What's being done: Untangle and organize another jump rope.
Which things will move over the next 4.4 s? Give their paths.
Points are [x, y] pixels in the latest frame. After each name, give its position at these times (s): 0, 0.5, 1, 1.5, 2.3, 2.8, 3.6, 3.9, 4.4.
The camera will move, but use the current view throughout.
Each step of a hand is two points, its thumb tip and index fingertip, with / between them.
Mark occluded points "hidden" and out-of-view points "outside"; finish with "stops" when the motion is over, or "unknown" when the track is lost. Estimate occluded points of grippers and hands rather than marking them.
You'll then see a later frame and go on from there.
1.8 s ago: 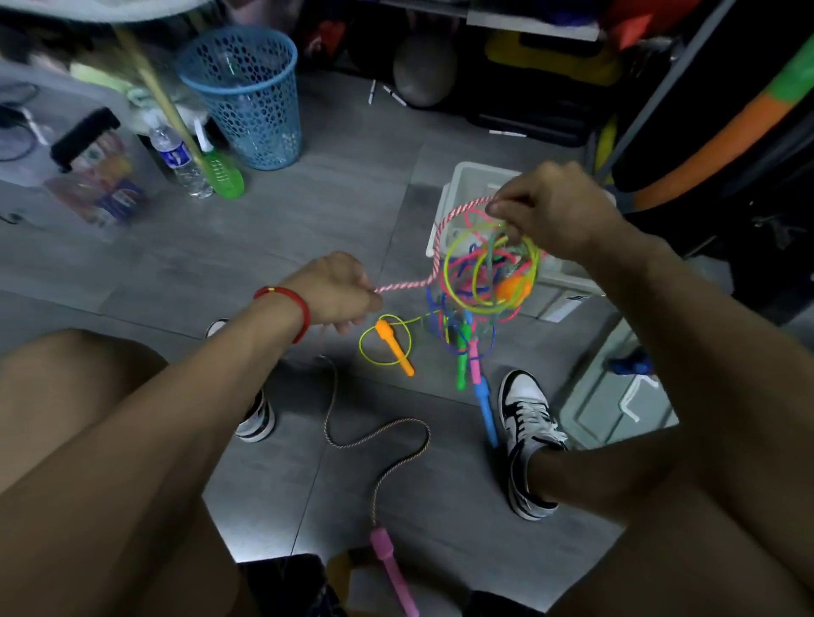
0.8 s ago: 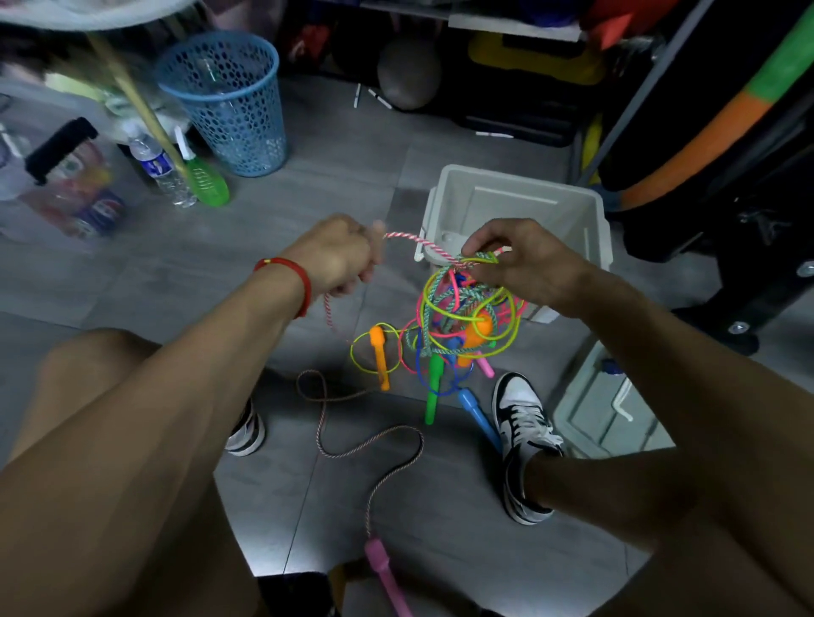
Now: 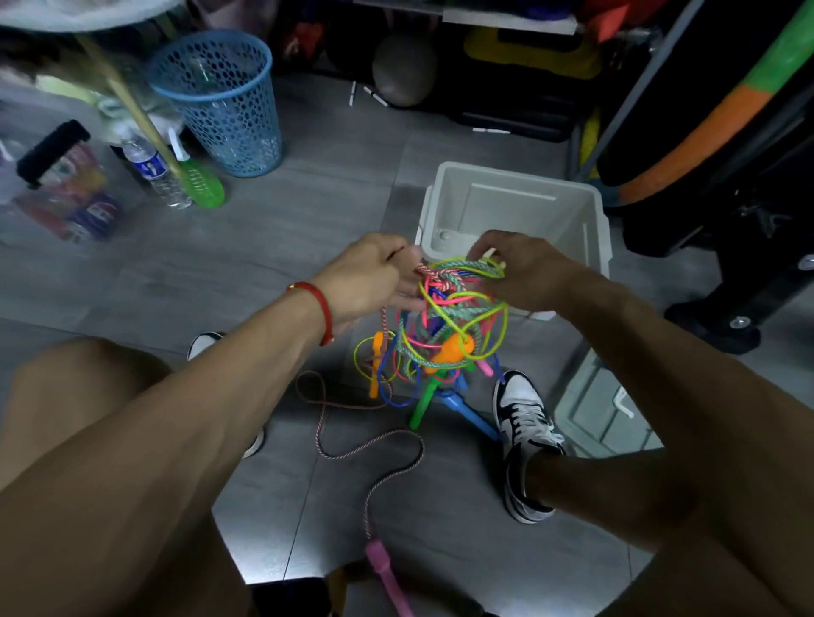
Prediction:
tangled bundle of colorful jump ropes: [448, 318] [429, 317] [430, 319] [452, 297] [450, 334] [427, 334] [444, 316] [455, 313] [482, 299]
striped jump rope with pink handles: [424, 270] [408, 240] [395, 244] [389, 242] [410, 276] [426, 264] [431, 234] [436, 249] [408, 248]
left hand: [417, 250]/[419, 270] [393, 224]/[402, 242] [419, 243]/[400, 254] [377, 226]/[377, 238] [399, 249]/[381, 242] [447, 286]/[434, 285] [426, 260]/[416, 245] [434, 219]/[424, 250] [365, 191]/[359, 206]
right hand: [476, 286]/[474, 262] [449, 285]/[454, 275] [431, 284]/[446, 264] [523, 278]/[525, 266] [444, 277]/[453, 277] [439, 253]/[451, 264] [467, 261]/[450, 264] [470, 255]/[457, 249] [518, 264]/[507, 264]

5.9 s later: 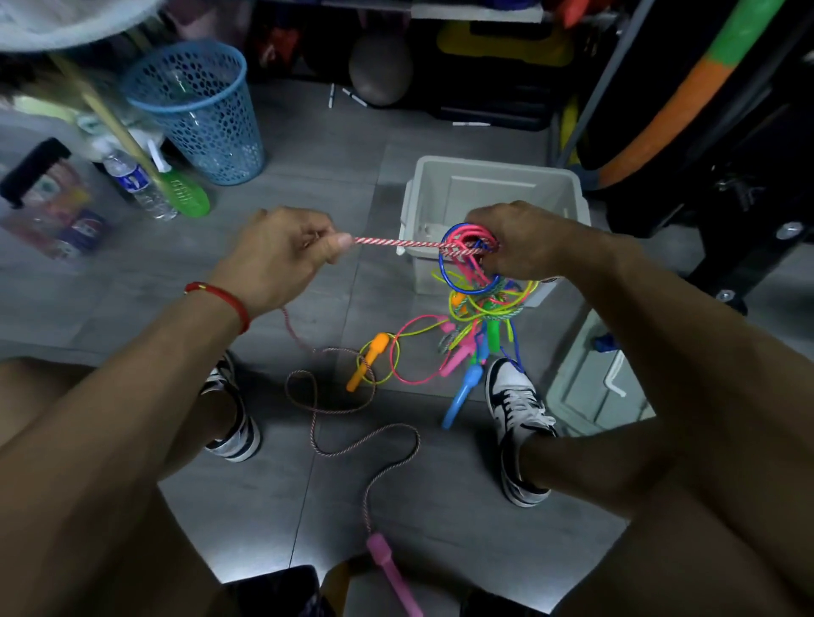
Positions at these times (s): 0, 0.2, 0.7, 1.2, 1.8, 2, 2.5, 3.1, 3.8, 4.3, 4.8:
tangled bundle of colorful jump ropes: [477, 286] [482, 296] [456, 319] [451, 295] [474, 272] [477, 272] [473, 273] [469, 265] [474, 250] [454, 287] [453, 297]
striped jump rope with pink handles: [392, 242] [377, 276] [340, 268] [375, 434] [388, 421] [389, 420] [385, 422] [386, 421] [466, 204] [452, 220] [447, 211]
left hand: [348, 236]/[329, 256] [318, 288]/[293, 312] [267, 287]/[254, 278] [446, 338]/[425, 309] [429, 279]/[445, 265] [440, 289]/[446, 270] [433, 285]/[436, 281] [427, 275]/[432, 264] [487, 256]/[459, 200] [440, 234]/[438, 240] [462, 251]/[459, 248]
right hand: [483, 264]/[465, 240] [489, 268]/[476, 250] [452, 277]/[453, 274] [449, 225]/[464, 238] [511, 188]/[554, 184] [504, 185]/[544, 205] [535, 167]/[551, 202] [534, 200]/[528, 196] [492, 183]/[476, 191] [478, 211]/[479, 183] [446, 222]/[454, 242]

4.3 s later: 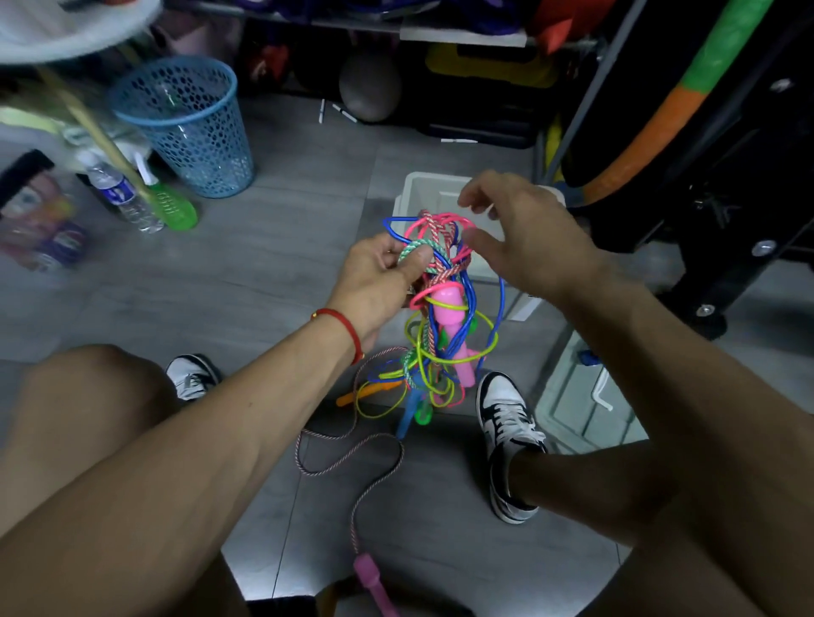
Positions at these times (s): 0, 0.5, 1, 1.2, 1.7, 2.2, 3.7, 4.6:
tangled bundle of colorful jump ropes: [441, 305] [440, 316] [432, 309] [427, 310] [431, 311] [425, 310] [417, 344] [413, 336]
striped jump rope with pink handles: [439, 239] [434, 230] [442, 239] [436, 240] [436, 218] [416, 244] [471, 233] [435, 271]
left hand: [427, 252]/[425, 259] [449, 270]/[446, 267] [436, 296]/[434, 284] [428, 290]/[428, 283] [457, 292]/[424, 264] [419, 269]/[410, 257] [416, 333]/[425, 293] [407, 264]/[413, 269]
right hand: [465, 231]/[465, 203] [433, 241]/[440, 261] [455, 223]/[463, 243] [449, 233]/[453, 248] [452, 217]/[448, 236] [446, 275]/[437, 242] [506, 188]/[502, 198] [445, 286]/[433, 277]

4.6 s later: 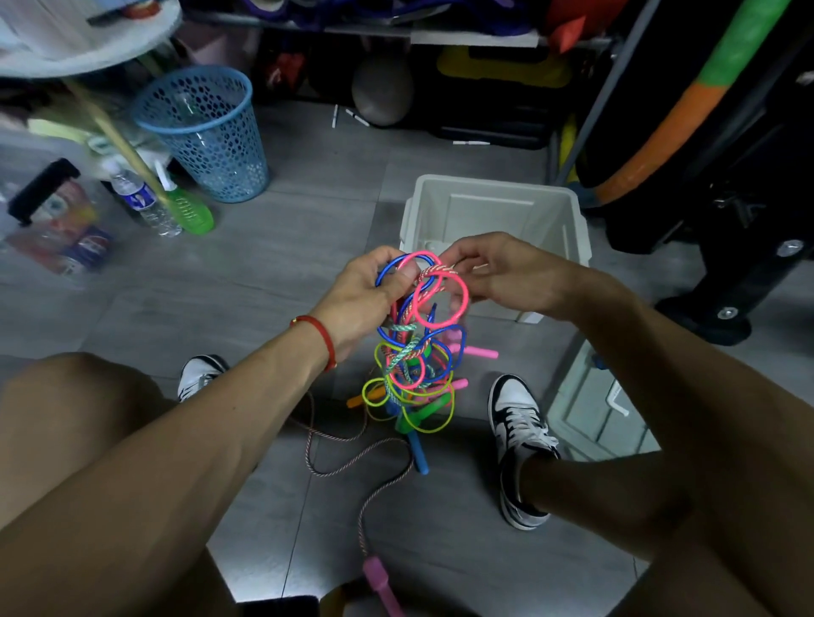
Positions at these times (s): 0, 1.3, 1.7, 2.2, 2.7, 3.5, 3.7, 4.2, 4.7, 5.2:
tangled bundle of colorful jump ropes: [420, 337] [417, 329] [429, 329] [429, 341] [426, 345] [424, 335] [419, 339] [416, 337] [424, 327] [441, 336]
striped jump rope with pink handles: [443, 272] [443, 250] [450, 245] [479, 293] [475, 222] [495, 218] [465, 247] [376, 443] [374, 442] [437, 289]
left hand: [414, 265]/[420, 271] [393, 276]/[388, 264] [417, 276]/[411, 256] [429, 288]/[421, 274] [424, 285]/[413, 275] [405, 269]/[408, 266] [409, 269]/[411, 264] [406, 250]/[411, 244] [418, 251]/[425, 237] [443, 304]/[431, 283]
right hand: [453, 288]/[440, 278] [467, 247]/[465, 253] [465, 232]/[463, 245] [481, 256]/[482, 278] [492, 202]/[481, 218] [492, 223]/[535, 157] [480, 267]/[474, 248] [452, 336]/[440, 322] [426, 329]/[424, 299] [444, 271]/[445, 263]

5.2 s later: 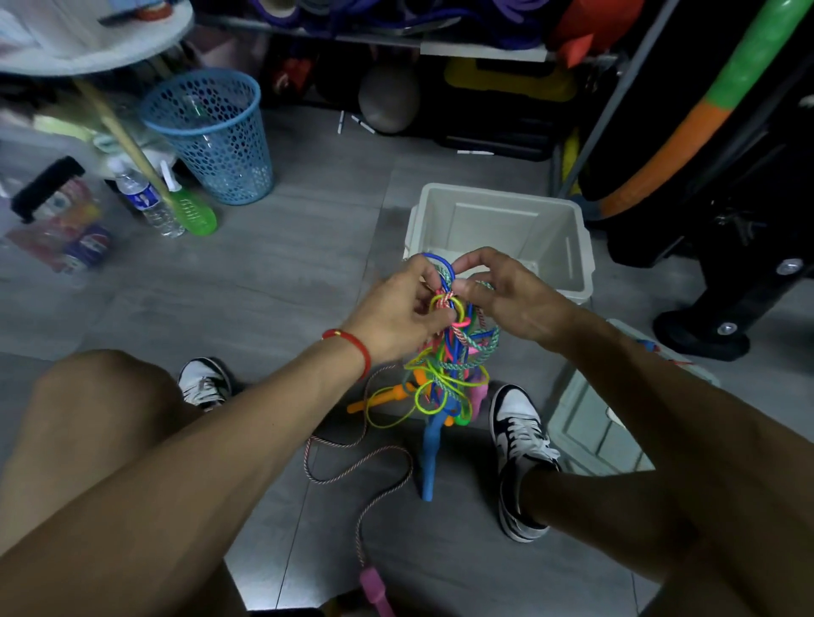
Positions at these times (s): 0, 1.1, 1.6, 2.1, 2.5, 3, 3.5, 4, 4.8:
tangled bundle of colorful jump ropes: [448, 346] [430, 348] [431, 356] [419, 350] [420, 354] [431, 354] [425, 368] [414, 345] [403, 361]
striped jump rope with pink handles: [445, 299] [427, 279] [443, 293] [455, 279] [452, 292] [485, 269] [486, 304] [494, 313] [410, 290]
left hand: [451, 314]/[440, 294] [431, 297]/[424, 291] [426, 306]/[424, 304] [414, 286]/[397, 306] [415, 288]/[395, 307] [445, 326]/[416, 321] [413, 320]/[400, 317] [394, 302]/[392, 297] [408, 264]/[404, 267]
right hand: [453, 282]/[453, 273] [450, 295]/[443, 298] [445, 279]/[458, 309] [480, 262]/[486, 285] [471, 274]/[488, 304] [499, 209]/[509, 241] [466, 254]/[511, 253] [512, 292]/[520, 268] [413, 311]/[427, 322]

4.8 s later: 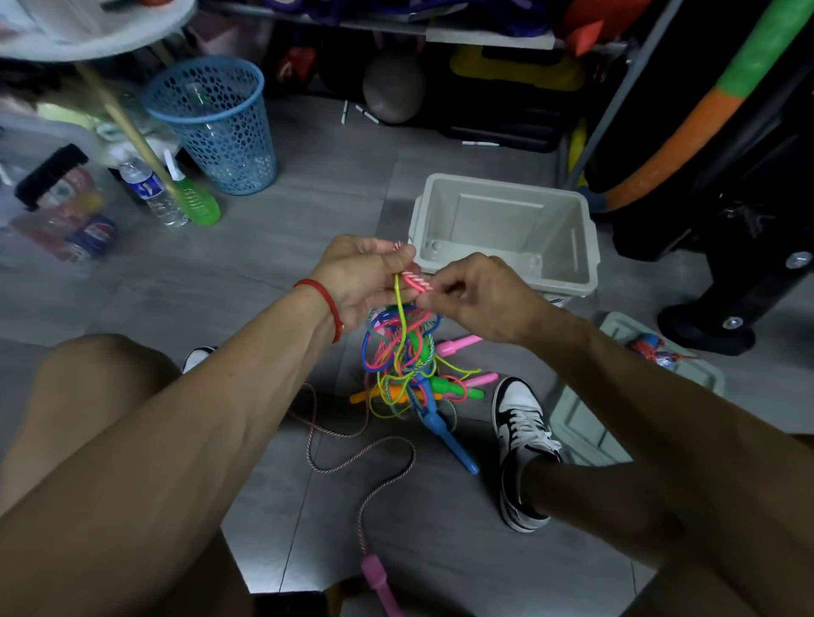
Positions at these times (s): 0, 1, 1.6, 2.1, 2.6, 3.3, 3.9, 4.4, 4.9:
tangled bundle of colorful jump ropes: [407, 350] [417, 343] [429, 348] [424, 336] [504, 330] [483, 335] [474, 364] stops
striped jump rope with pink handles: [415, 279] [468, 245] [474, 243] [407, 246] [387, 247] [343, 317] [365, 260] [397, 252] [376, 232]
left hand: [413, 252]/[408, 256] [399, 304]/[409, 278] [447, 272]/[438, 283] [393, 215]/[393, 237] [344, 194]/[338, 209] [305, 205]/[300, 212] [299, 241]/[285, 255] [234, 267]/[216, 277] [313, 232]/[305, 221]
right hand: [417, 300]/[431, 311] [485, 217]/[484, 242] [516, 229]/[557, 227] [439, 317]/[442, 309] [525, 273]/[540, 296] [536, 302]/[520, 288] [445, 309]/[464, 310] [592, 240]/[604, 250] [420, 200]/[421, 224]

